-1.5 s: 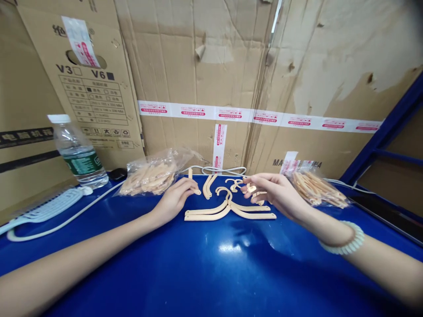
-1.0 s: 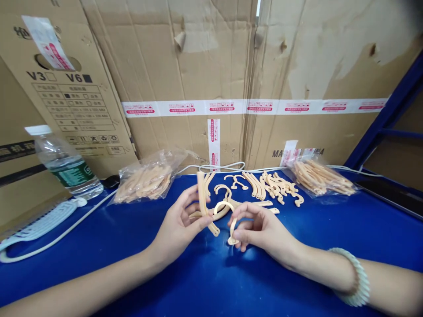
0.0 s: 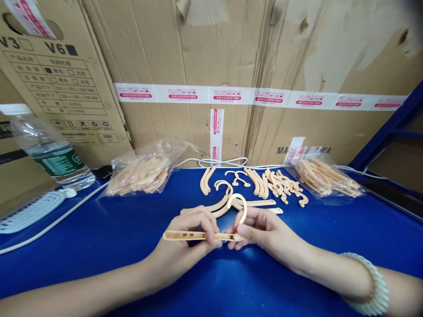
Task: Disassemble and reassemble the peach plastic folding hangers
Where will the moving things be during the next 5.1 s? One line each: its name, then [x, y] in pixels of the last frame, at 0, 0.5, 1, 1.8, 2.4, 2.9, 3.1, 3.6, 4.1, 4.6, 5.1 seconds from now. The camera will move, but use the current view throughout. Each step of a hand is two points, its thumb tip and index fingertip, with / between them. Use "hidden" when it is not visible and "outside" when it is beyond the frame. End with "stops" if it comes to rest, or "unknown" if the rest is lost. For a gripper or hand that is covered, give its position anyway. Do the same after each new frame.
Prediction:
peach plastic hanger arm: [200, 236] [199, 235] [201, 216] [194, 206] [188, 209] [190, 212] [191, 216] [196, 224] [196, 217] [188, 207] [205, 226]
peach plastic hanger hook: [243, 206] [248, 211] [239, 212] [213, 198] [218, 201] [214, 212] [212, 218] [213, 228] [222, 207] [227, 181] [234, 197]
peach plastic hanger arm: [254, 181] [254, 181] [254, 181] [258, 177] [233, 185] [249, 204] [247, 208] [249, 217] [255, 216] [250, 209] [256, 226]
left hand: [221, 237]/[211, 250] [224, 244]/[211, 250] [228, 243]/[217, 223] [227, 229]/[219, 225] [220, 227]/[217, 224] [223, 236]/[220, 232] [224, 241]/[222, 235] [224, 252]/[223, 247] [225, 241]/[223, 235] [202, 204]/[195, 207] [198, 213]/[191, 220]
right hand: [233, 228]/[234, 231] [229, 234]/[236, 231] [224, 242]/[228, 238] [255, 182]/[253, 184] [249, 199]/[247, 182] [231, 231]/[233, 220] [230, 238]/[232, 226] [228, 251]/[232, 239] [224, 247]/[236, 233] [268, 203]/[267, 204] [275, 220]/[281, 221]

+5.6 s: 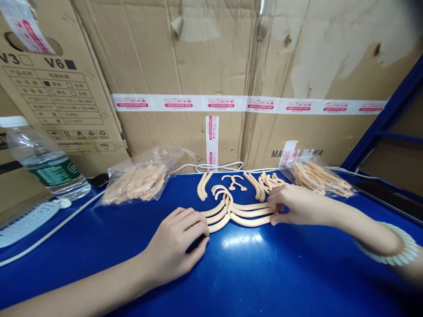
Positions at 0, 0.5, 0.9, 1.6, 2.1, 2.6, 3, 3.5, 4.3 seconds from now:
left hand: [204, 234]/[209, 239] [203, 231]/[211, 225] [204, 229]/[217, 223] [202, 229]/[213, 225] [203, 228]/[213, 225] [201, 230]/[213, 226] [201, 230]/[214, 226] [201, 231]/[212, 227] [202, 225]/[211, 227]
right hand: [272, 220]/[278, 218] [263, 222]/[252, 202] [263, 223]/[258, 211] stops

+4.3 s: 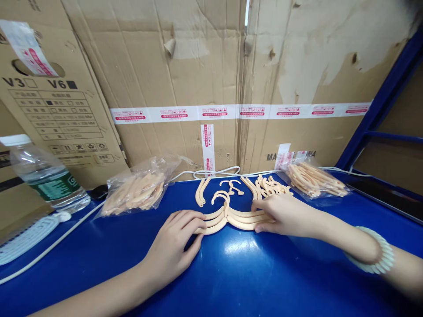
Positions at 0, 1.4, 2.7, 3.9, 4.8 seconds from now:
peach plastic hanger arm: [249, 226] [264, 226] stops
peach plastic hanger arm: [198, 192] [198, 192] [195, 195] [200, 227] [192, 244]
peach plastic hanger hook: [228, 183] [228, 183] [227, 182] [248, 222] [237, 216]
left hand: [199, 231]/[208, 233] [196, 228]/[203, 225] [189, 200]/[201, 201] [212, 237]/[209, 225] [212, 245]/[208, 258]
right hand: [259, 228]/[255, 214] [262, 204]/[262, 208] [230, 190]/[232, 187] [228, 243]/[229, 238] [230, 236]/[227, 238]

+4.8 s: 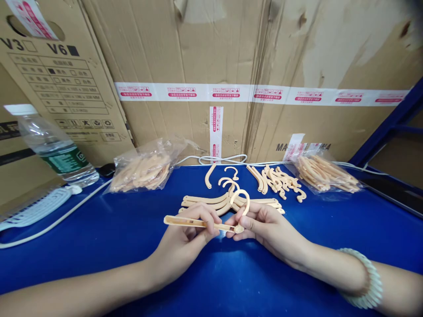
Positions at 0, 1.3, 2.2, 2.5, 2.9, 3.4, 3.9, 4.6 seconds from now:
peach plastic hanger arm: [198, 224] [198, 225] [195, 228] [194, 232] [198, 234] [199, 230] [200, 218] [197, 212]
peach plastic hanger hook: [246, 201] [246, 201] [245, 202] [245, 202] [243, 204] [240, 212] [235, 210] [221, 201]
left hand: [217, 226]/[213, 238] [222, 232]/[213, 242] [220, 231]/[213, 245] [219, 232]/[216, 247] [220, 234]/[216, 249] [226, 238]/[218, 248] [234, 243]/[223, 229] [231, 233]/[218, 226]
right hand: [237, 220]/[233, 221] [236, 221]/[231, 216] [236, 218]/[231, 215] [235, 219]/[230, 214] [234, 220]/[230, 213] [233, 224]/[237, 234] [231, 228]/[238, 236] [258, 182]/[255, 186]

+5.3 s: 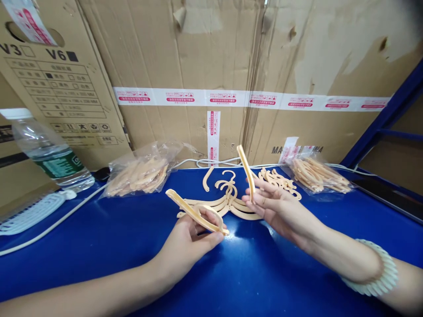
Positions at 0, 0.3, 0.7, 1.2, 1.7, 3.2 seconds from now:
peach plastic hanger hook: [215, 214] [216, 220] [216, 227] [222, 214] [221, 216] [222, 219]
peach plastic hanger arm: [249, 173] [244, 199] [245, 208] [248, 211] [241, 207] [245, 213]
left hand: [227, 233]/[216, 228] [227, 235]/[218, 229] [229, 239]/[220, 234] [228, 239]/[214, 230] [228, 237]/[216, 236] [226, 244]/[215, 238]
right hand: [251, 196]/[251, 181] [236, 228]/[235, 218] [231, 236]/[230, 229] [229, 244]/[231, 229] [225, 244]/[232, 233] [226, 251]/[232, 235]

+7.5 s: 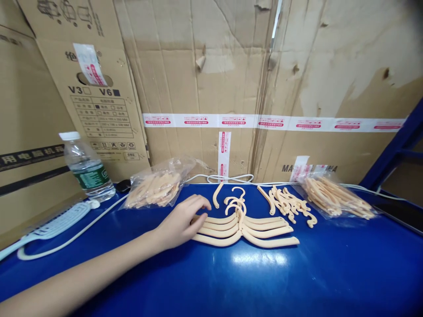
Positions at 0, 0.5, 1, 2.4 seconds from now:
peach plastic hanger arm: [215, 195] [218, 194] [214, 184] [208, 270]
peach plastic hanger hook: [241, 190] [241, 190] [249, 181] [256, 236]
left hand: [204, 213]/[211, 213] [207, 203]/[221, 203] [210, 196]/[218, 201] [236, 271]/[228, 285]

